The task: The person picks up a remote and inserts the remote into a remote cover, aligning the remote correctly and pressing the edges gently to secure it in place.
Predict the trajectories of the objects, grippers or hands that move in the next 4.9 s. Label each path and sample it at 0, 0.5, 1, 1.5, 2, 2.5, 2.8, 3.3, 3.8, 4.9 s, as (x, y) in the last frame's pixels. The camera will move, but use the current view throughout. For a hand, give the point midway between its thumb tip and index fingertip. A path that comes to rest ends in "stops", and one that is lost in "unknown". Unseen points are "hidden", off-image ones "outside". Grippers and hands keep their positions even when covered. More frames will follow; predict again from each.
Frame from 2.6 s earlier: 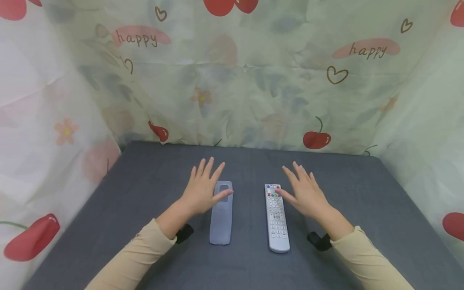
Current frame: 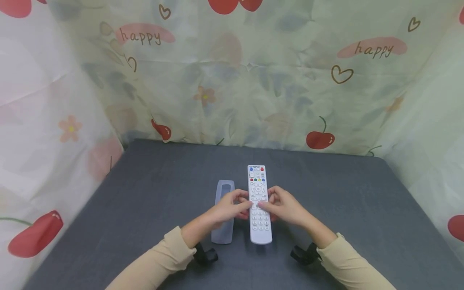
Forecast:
white remote control: (259, 205) (256, 198) (255, 192) (256, 184) (252, 193) (252, 195) (251, 194) (252, 192) (254, 189) (249, 176)
left hand: (251, 197) (247, 191) (247, 187) (246, 183) (246, 185) (245, 184) (244, 184) (244, 184) (221, 186) (217, 196)
right hand: (261, 199) (259, 193) (258, 188) (261, 185) (259, 189) (262, 184) (260, 181) (255, 185) (257, 183) (252, 171)

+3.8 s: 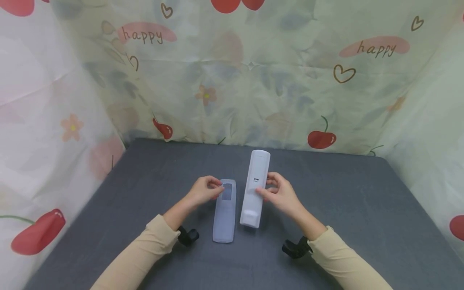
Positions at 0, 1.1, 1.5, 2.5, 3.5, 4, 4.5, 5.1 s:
white remote control: (255, 188) (250, 175) (249, 173) (243, 173) (239, 173) (235, 173) (233, 175) (235, 171)
left hand: (223, 186) (219, 195) (219, 195) (219, 192) (219, 188) (219, 188) (221, 187) (229, 184)
right hand: (258, 182) (254, 170) (253, 169) (248, 170) (243, 170) (239, 168) (236, 168) (239, 163)

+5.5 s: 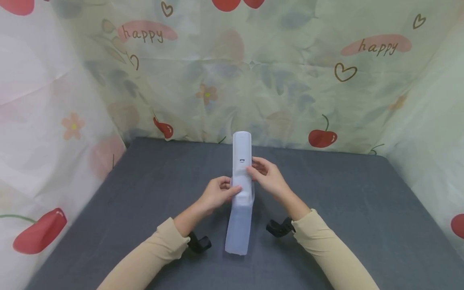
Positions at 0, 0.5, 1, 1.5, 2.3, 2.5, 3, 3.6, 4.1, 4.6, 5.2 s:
white remote control: (242, 170) (243, 164) (246, 165) (247, 165) (248, 169) (248, 170) (255, 170) (259, 165) (258, 166) (252, 171) (252, 171)
translucent silicone remote cover: (241, 216) (243, 212) (245, 211) (247, 212) (248, 213) (247, 213) (250, 212) (250, 207) (248, 207) (246, 211) (247, 212)
right hand: (247, 163) (256, 186) (257, 185) (257, 182) (257, 182) (256, 178) (257, 174) (260, 170) (258, 170) (255, 174) (255, 176)

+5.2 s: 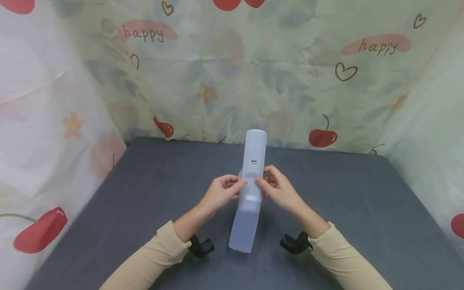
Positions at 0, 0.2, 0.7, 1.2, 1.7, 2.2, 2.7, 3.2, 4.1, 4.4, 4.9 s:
white remote control: (252, 171) (248, 170) (243, 169) (244, 171) (245, 171) (251, 174) (256, 169) (254, 171) (248, 176) (244, 172) (247, 172)
right hand: (256, 176) (257, 175) (255, 190) (256, 186) (256, 183) (255, 173) (259, 168) (257, 169) (254, 173) (256, 180) (257, 182)

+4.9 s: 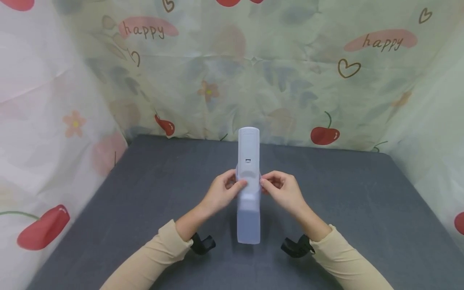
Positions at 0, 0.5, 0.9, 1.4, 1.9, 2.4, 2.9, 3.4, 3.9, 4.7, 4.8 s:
white remote control: (249, 170) (251, 171) (256, 177) (262, 174) (260, 176) (256, 179) (256, 181) (245, 172) (249, 174) (251, 178) (251, 178)
left hand: (246, 177) (248, 178) (252, 185) (246, 181) (245, 182) (244, 182) (249, 183) (243, 174) (247, 176) (249, 179) (249, 179)
right hand: (259, 180) (260, 177) (262, 165) (266, 160) (263, 162) (260, 164) (261, 166) (260, 182) (261, 184) (263, 180) (262, 180)

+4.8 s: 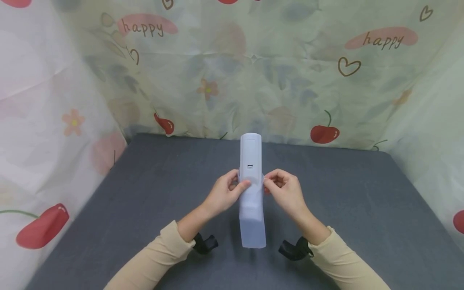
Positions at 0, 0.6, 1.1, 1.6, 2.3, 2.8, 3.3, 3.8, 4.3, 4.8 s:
white remote control: (251, 176) (253, 180) (260, 176) (259, 176) (257, 181) (254, 183) (250, 176) stops
right hand: (262, 179) (262, 167) (266, 161) (265, 161) (263, 166) (259, 167) (261, 185) (262, 182) (261, 181) (262, 176)

